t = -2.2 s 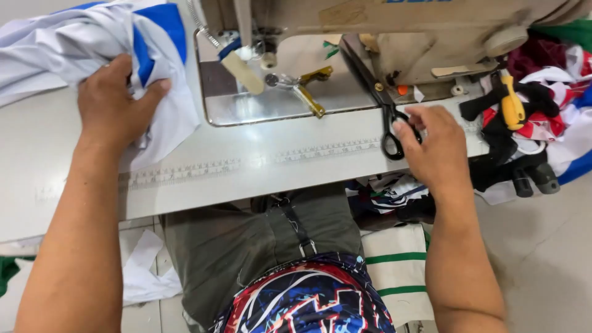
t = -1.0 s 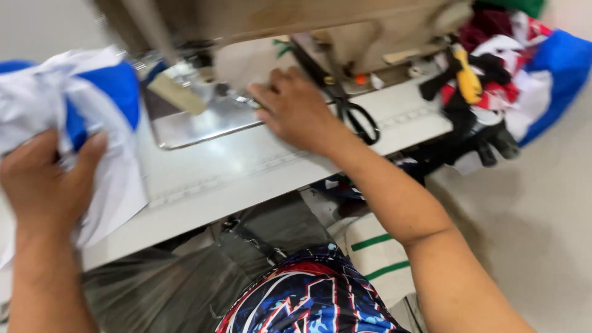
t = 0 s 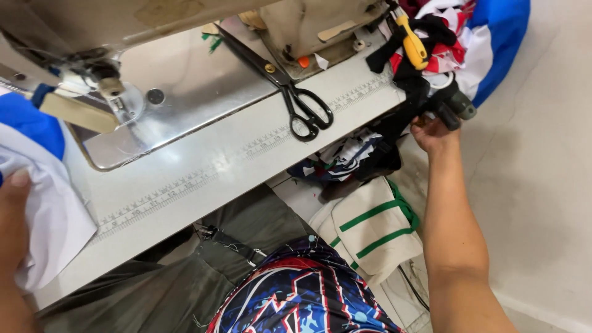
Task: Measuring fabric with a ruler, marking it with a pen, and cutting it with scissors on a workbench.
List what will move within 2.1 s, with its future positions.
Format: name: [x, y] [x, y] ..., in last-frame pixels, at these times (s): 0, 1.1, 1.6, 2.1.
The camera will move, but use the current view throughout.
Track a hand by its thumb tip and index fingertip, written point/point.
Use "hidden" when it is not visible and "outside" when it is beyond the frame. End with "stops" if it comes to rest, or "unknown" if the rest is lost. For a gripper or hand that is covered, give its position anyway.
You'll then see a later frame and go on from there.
blue and white fabric: [42, 185] [48, 199] [37, 199] [25, 200]
left hand: [22, 171]/[25, 173] [41, 166]/[13, 188] unknown
right hand: [443, 103]/[429, 102] [447, 114]/[441, 106] unknown

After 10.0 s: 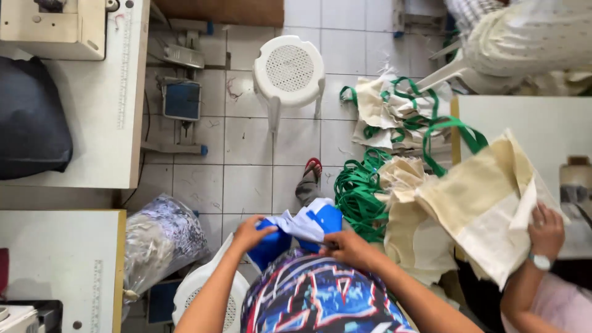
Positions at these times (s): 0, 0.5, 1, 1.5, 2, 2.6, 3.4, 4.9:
blue and white fabric: [298, 231] [324, 129] [323, 77] outside outside outside outside hidden
large black scissors: [328, 245] [378, 105] [388, 42] outside outside outside outside outside
left hand: [276, 228]/[264, 218] [265, 160]/[263, 163] [301, 60]/[298, 67] outside outside outside outside unknown
right hand: [323, 250]/[332, 250] [377, 112]/[386, 116] [383, 45]/[393, 50] outside outside outside outside outside

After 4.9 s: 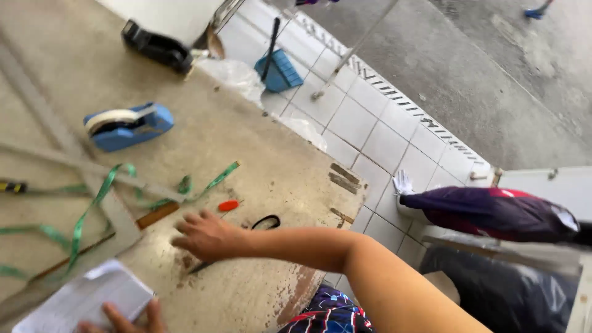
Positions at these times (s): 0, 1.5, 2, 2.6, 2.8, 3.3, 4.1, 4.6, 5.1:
large black scissors: [245, 236] [245, 236] [245, 236] [245, 236] [245, 236] [245, 236] [234, 263] [209, 212] [188, 259]
white lined notebook: hidden [106, 303] [102, 305] [104, 304] [102, 305] [95, 302] [43, 258] [34, 257] [34, 257]
L-shaped metal square ruler: [106, 208] [40, 257] [27, 199] outside outside hidden hidden [8, 209] hidden
long thin metal ruler: [92, 168] [92, 168] [92, 168] [92, 168] [87, 178] hidden hidden [45, 126] hidden
green measuring tape: [97, 199] outside [37, 238] [87, 213] stops
orange oval piece: [228, 205] [228, 205] [228, 205] [228, 205] [228, 205] [228, 205] [228, 205] [166, 197] [145, 257]
orange oval piece: hidden [238, 209] [238, 209] [238, 209] [238, 209] [238, 209] [238, 209] [212, 198] [185, 254]
right hand: [189, 247]/[174, 243] [21, 258]/[8, 269] [38, 204]/[3, 213] [71, 210]/[45, 220] [111, 209]/[97, 216] unknown

